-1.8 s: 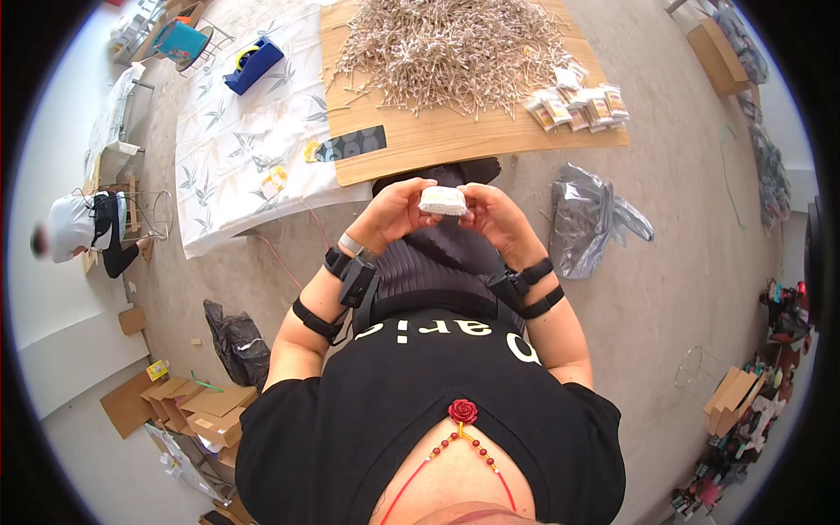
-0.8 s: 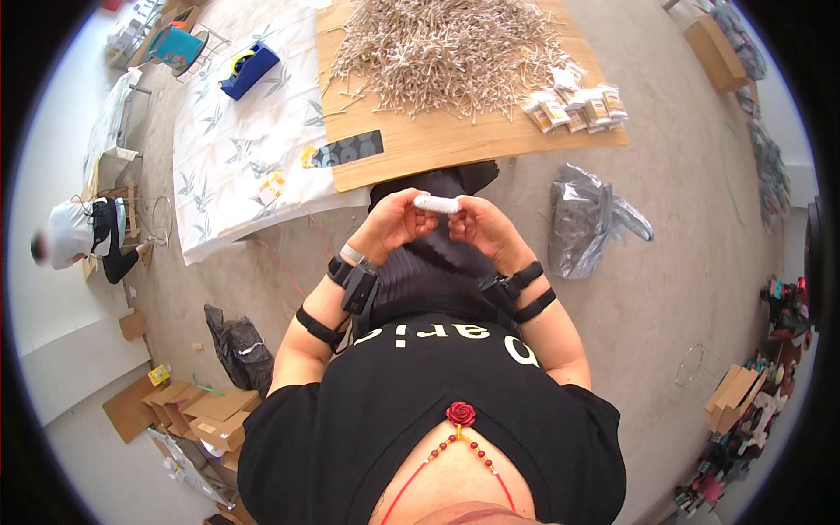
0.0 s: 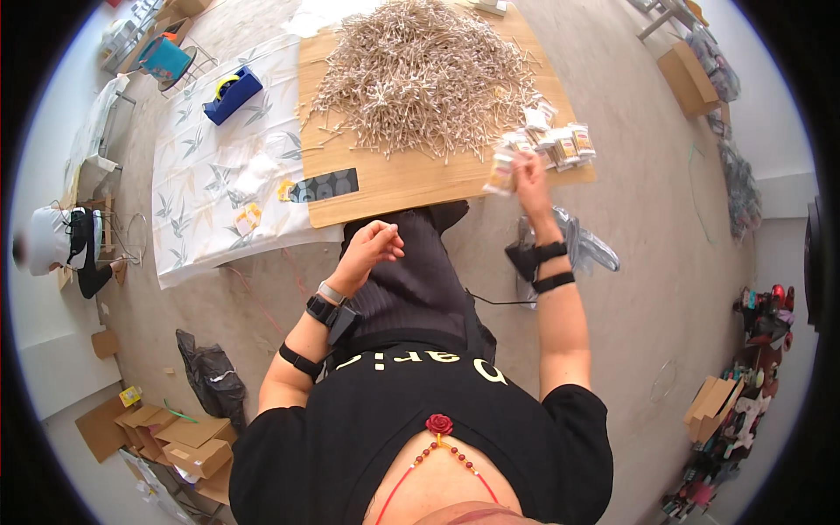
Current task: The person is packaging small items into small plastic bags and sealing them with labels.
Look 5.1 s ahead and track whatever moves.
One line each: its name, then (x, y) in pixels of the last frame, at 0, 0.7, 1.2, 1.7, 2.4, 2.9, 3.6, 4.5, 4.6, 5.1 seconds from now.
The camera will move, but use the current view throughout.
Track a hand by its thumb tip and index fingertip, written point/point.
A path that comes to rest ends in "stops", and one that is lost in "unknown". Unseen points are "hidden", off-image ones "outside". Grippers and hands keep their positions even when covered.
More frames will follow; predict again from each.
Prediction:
filled packet of cotton swabs: (501, 173) (508, 156) stops
small empty clear plastic bag: hidden hidden hidden hidden (260, 182) (244, 183) (294, 192) (405, 222) (426, 218) (410, 201)
left hand: (392, 226)/(396, 235) (324, 228)/(325, 229) (276, 206)/(267, 200) (273, 191)/(258, 180) (262, 185)/(260, 184) (240, 182)/(238, 180) (282, 193)/(289, 188) (390, 215)/(393, 194) (401, 221)/(409, 200) (413, 234)/(417, 220)
right hand: (510, 162)/(511, 155) (527, 147)/(533, 128) (493, 270)/(492, 256) (545, 350)/(545, 342) (554, 387)/(553, 377) (550, 389)/(548, 380) (510, 388)/(504, 382) (440, 217)/(430, 212) (444, 216)/(434, 211) (434, 215)/(426, 206)

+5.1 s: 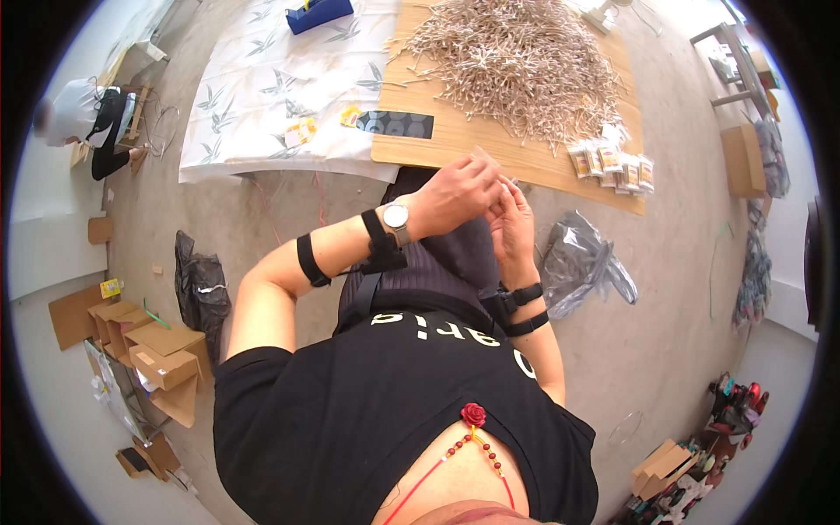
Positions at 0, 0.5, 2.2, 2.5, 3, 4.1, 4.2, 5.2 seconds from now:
small empty clear plastic bag: (488, 165) (479, 171) (458, 180) (458, 173) (407, 143) (357, 127) (357, 127) (379, 129)
left hand: (484, 198)/(492, 186) (476, 194)/(474, 184) (461, 199)/(458, 195) (448, 182)/(441, 181) (404, 163)/(395, 161) (355, 134)/(350, 135) (356, 134)/(351, 135) (395, 140)/(389, 138)
right hand: (504, 188)/(497, 177) (500, 187)/(477, 170) (470, 196)/(470, 196) (462, 190)/(461, 190) (415, 156)/(424, 146) (366, 112)/(363, 112) (367, 113)/(364, 113) (398, 116)/(396, 114)

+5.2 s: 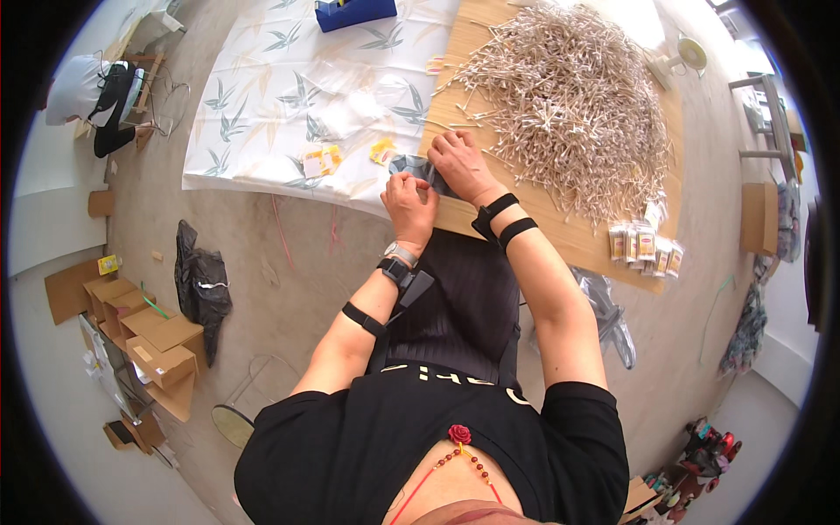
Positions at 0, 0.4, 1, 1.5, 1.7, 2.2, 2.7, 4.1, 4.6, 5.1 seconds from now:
left hand: (430, 189)/(424, 186) (439, 199)/(435, 194) (485, 153)/(488, 121) (513, 170)/(518, 154) (528, 187)/(530, 174) (508, 201)/(519, 179) (518, 212)/(513, 200) (544, 211)/(539, 202) (517, 204)/(511, 199) (501, 224)/(498, 220)
right hand: (438, 161)/(436, 157) (460, 183)/(459, 177) (522, 233)/(527, 221) (513, 232)/(519, 217) (514, 229)/(521, 213) (517, 230)/(520, 220) (531, 225)/(529, 224) (530, 238)/(529, 238) (531, 238)/(529, 238) (529, 230)/(532, 225)

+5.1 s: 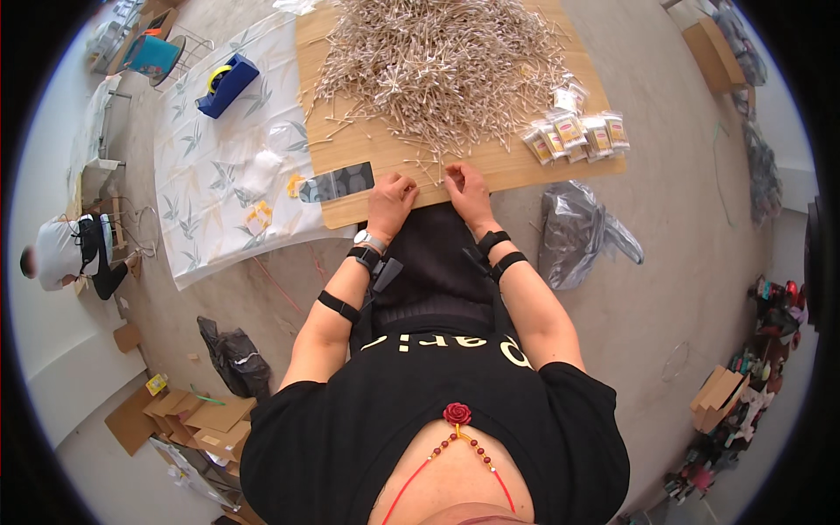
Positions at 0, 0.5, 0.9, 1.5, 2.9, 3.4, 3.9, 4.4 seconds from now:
left hand: (417, 190)/(412, 187) (412, 196)/(409, 195) (413, 202)/(410, 198) (409, 199)/(403, 192) (403, 154)/(406, 147) (393, 174)/(391, 170) (388, 172)/(386, 168) (407, 183)/(405, 181)
right hand: (447, 181)/(447, 175) (446, 171)/(453, 166) (437, 187)/(441, 183) (454, 174)/(460, 165) (439, 162)/(434, 158) (429, 176)/(426, 172) (432, 174)/(426, 166) (443, 170)/(440, 165)

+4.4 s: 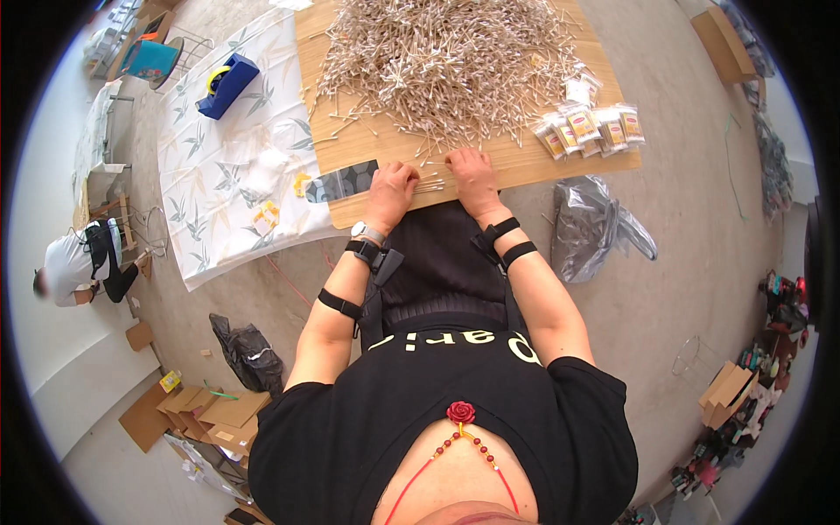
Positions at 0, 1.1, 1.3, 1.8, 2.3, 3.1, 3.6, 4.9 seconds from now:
left hand: (416, 181)/(413, 178) (418, 179)/(415, 177) (418, 165)/(413, 164) (424, 150)/(417, 149) (416, 171)/(412, 169) (395, 157)/(391, 155) (408, 169)/(407, 166) (406, 178)/(401, 169)
right hand: (453, 166)/(450, 161) (447, 159)/(449, 156) (438, 166)/(439, 162) (441, 145)/(438, 142) (438, 158)/(436, 155) (454, 157)/(461, 154) (463, 150)/(460, 147) (429, 157)/(427, 153)

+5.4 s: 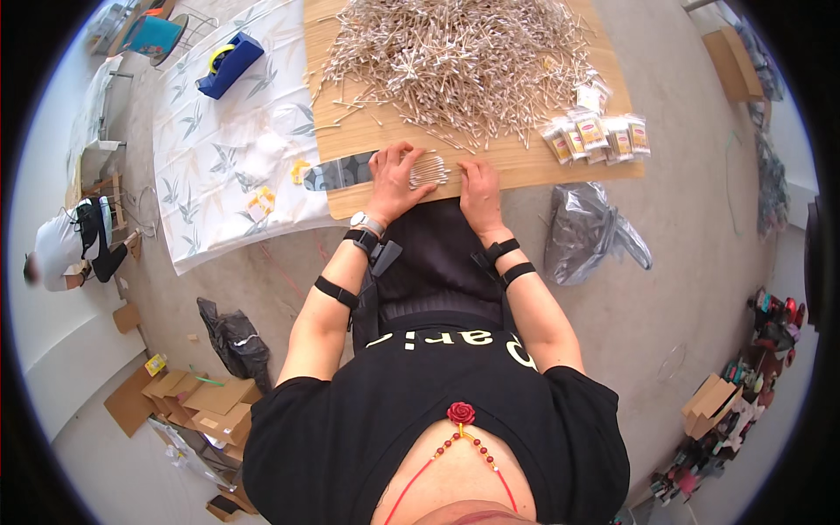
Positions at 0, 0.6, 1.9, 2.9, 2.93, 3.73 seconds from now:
left hand: (430, 188)/(422, 151) (425, 193)/(388, 153) (427, 189)/(393, 154) (427, 194)/(411, 155) (428, 191)/(411, 153) (421, 184)/(389, 145)
right hand: (462, 175)/(460, 164) (443, 184)/(452, 155) unknown

